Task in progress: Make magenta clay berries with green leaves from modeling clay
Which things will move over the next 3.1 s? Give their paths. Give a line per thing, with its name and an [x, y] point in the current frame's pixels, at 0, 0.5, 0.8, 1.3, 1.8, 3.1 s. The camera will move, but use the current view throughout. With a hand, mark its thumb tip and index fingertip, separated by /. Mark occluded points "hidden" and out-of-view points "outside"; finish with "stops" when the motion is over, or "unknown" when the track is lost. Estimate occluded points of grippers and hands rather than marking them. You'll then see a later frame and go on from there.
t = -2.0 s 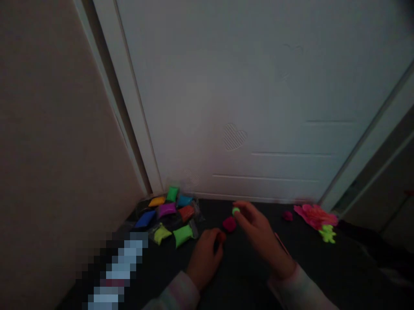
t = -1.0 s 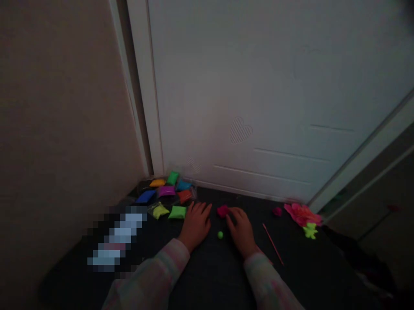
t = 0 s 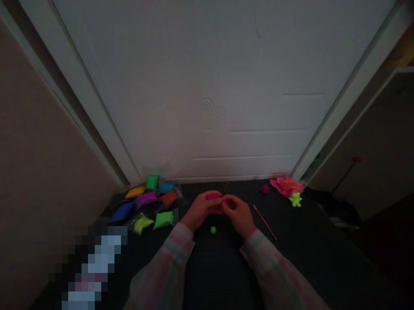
magenta clay lump: [215, 197] [218, 201] [221, 203] [214, 195] [217, 197] [226, 208]
irregular magenta clay scrap: hidden hidden hidden hidden [227, 217] [244, 203]
left hand: [223, 201]/[222, 196] [220, 202]/[219, 196] [222, 203]/[224, 199] [209, 191]/[208, 188] [224, 198]/[224, 203] [227, 208]/[225, 198]
right hand: [221, 204]/[220, 201] [219, 206]/[217, 198] [219, 208]/[218, 202] [227, 200]/[227, 198] [220, 203]/[220, 210] [244, 189]/[242, 195]

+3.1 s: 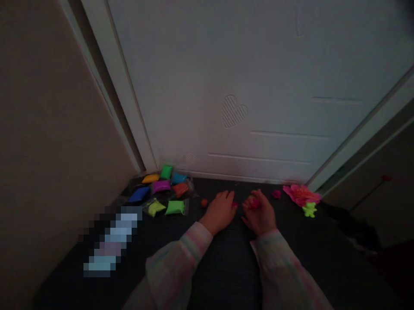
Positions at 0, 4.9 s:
irregular magenta clay scrap: [255, 203] [229, 206]
right hand: [256, 190]/[253, 195] [198, 258]/[193, 226]

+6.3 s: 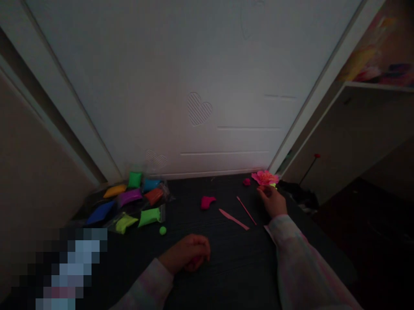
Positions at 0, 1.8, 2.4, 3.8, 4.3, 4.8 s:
small red-brown clay ball: [267, 191] [251, 190] [251, 190] hidden hidden hidden
right hand: [258, 189]/[262, 187] [171, 242]/[166, 217] [176, 245]/[173, 217] [154, 230]/[206, 166] [206, 177]/[200, 151] [229, 175]/[224, 149]

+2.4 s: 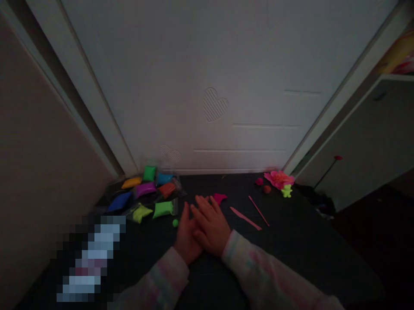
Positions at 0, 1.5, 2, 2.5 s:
right hand: [190, 238]/[187, 210] [179, 221]/[234, 161] [225, 173]/[219, 147] [250, 172]/[244, 145]

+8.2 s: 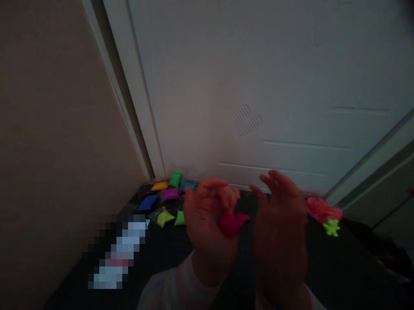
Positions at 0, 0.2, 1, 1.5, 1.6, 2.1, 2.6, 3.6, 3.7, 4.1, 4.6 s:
magenta clay lump: [229, 225] [205, 220] [256, 205] [261, 207] [261, 208] [262, 209] [263, 212] [261, 201] [265, 202] [262, 207] [242, 210]
left hand: [184, 185]/[223, 188] [149, 193]/[193, 185] [263, 212]/[263, 202] [267, 215]/[271, 207] [268, 216]/[271, 207] [271, 219]/[271, 210] [271, 221]/[273, 212] [258, 214]/[253, 184] [254, 214]/[251, 186] [257, 218]/[263, 196] [193, 171]/[233, 167]
right hand: [284, 205]/[267, 176] [211, 234]/[211, 208] [249, 216]/[249, 195] [252, 215]/[253, 199] [252, 214]/[252, 200] [251, 214]/[253, 202] [252, 218]/[253, 205] [262, 214]/[266, 198] [262, 215]/[269, 196] [259, 222]/[264, 201] [243, 223]/[242, 200]

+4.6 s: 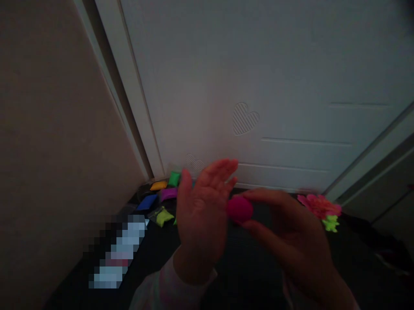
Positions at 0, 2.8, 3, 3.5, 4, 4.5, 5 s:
magenta clay lump: [239, 208] hidden [244, 225] [209, 204] [244, 191] [248, 186] [252, 193]
left hand: [189, 170]/[230, 165] [246, 216]/[290, 195] [212, 185]/[251, 182] [178, 170]/[209, 154] [241, 189]/[241, 182] [245, 191]/[244, 174] [248, 198]/[249, 177]
right hand: [241, 221]/[240, 198] [271, 213]/[286, 167] [293, 200]/[284, 168] [210, 218]/[213, 196] [247, 206]/[247, 176] [247, 207]/[259, 177] [251, 209]/[262, 185]

